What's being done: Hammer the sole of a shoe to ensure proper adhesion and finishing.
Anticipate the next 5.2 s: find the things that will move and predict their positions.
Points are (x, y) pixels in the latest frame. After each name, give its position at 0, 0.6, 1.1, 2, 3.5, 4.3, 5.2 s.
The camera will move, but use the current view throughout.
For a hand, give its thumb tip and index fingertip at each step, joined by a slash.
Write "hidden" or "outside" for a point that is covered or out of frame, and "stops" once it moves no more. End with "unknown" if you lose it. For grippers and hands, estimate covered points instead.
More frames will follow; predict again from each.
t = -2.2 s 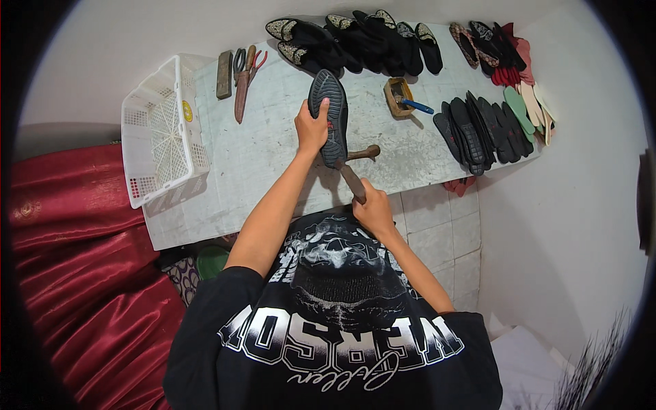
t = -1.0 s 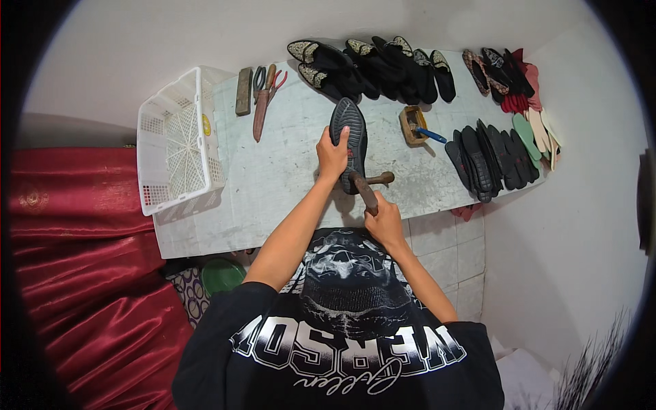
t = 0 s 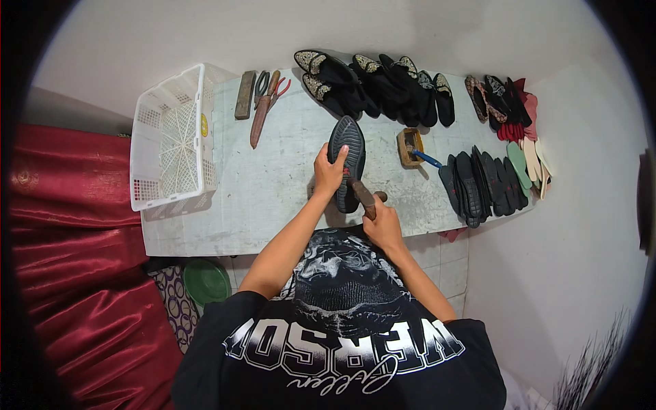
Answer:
black loafer with gold embroidery: (346, 164) (347, 164) (347, 164) (344, 164) (340, 183) (341, 187) (323, 197)
hammer with wooden handle: (365, 200) (365, 192) (357, 186) (355, 188) (373, 170) (387, 210) (401, 201)
left hand: (346, 145)/(343, 148) (346, 147)/(343, 149) (344, 147)/(344, 149) (358, 192)/(325, 144) (359, 215)/(336, 175) (355, 205)/(326, 174) (409, 201)/(403, 195)
right hand: (366, 215)/(370, 205) (366, 210)/(370, 203) (362, 206)/(365, 197) (360, 204)/(363, 193) (374, 182)/(373, 172) (381, 225)/(385, 207) (399, 211)/(402, 192)

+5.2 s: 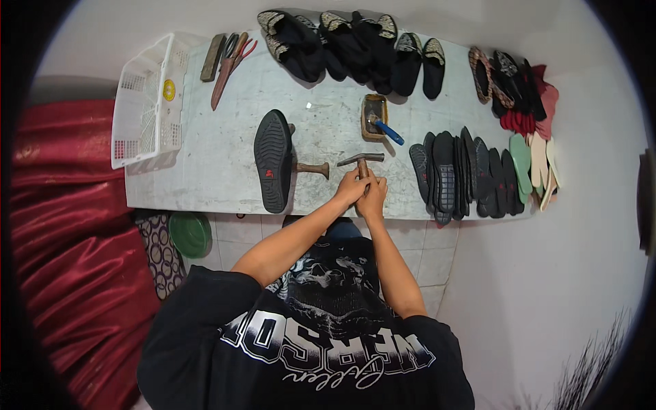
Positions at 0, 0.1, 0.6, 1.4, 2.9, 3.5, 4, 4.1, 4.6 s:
black loafer with gold embroidery: (273, 161) (273, 161) (286, 157) (287, 141) (236, 144) (158, 123) (173, 91) (182, 88) (195, 88)
left hand: (370, 178)/(368, 169) (365, 180)/(357, 167) (303, 207)/(284, 188) (285, 194)/(278, 177) (200, 190)/(213, 180) (133, 163)/(147, 160) (160, 123)/(166, 120) (170, 118)/(176, 116) (188, 111)/(192, 116)
right hand: (359, 187)/(366, 166) (357, 188)/(365, 168) (289, 126)/(288, 106) (283, 105)/(279, 93) (233, 101)/(238, 93) (151, 85)/(157, 80) (168, 61)/(171, 55) (178, 59)/(176, 56) (190, 63)/(195, 60)

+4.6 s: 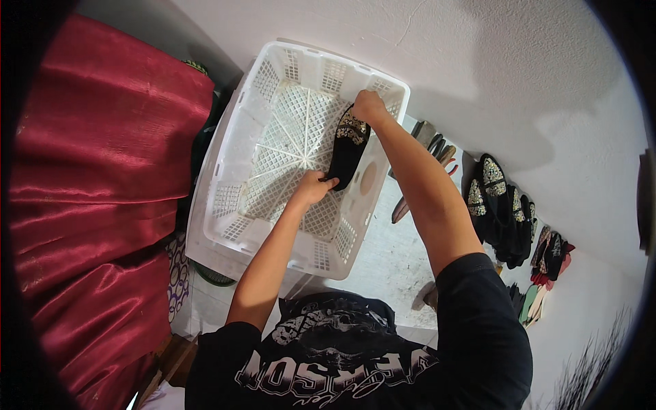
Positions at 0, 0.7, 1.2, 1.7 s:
left hand: (337, 181)/(332, 183) (335, 175)/(323, 167) (321, 226)/(322, 208) (403, 300)/(414, 296)
right hand: (356, 107)/(359, 104) (358, 106)/(358, 106) (366, 258)/(372, 238) (402, 319)/(406, 307)

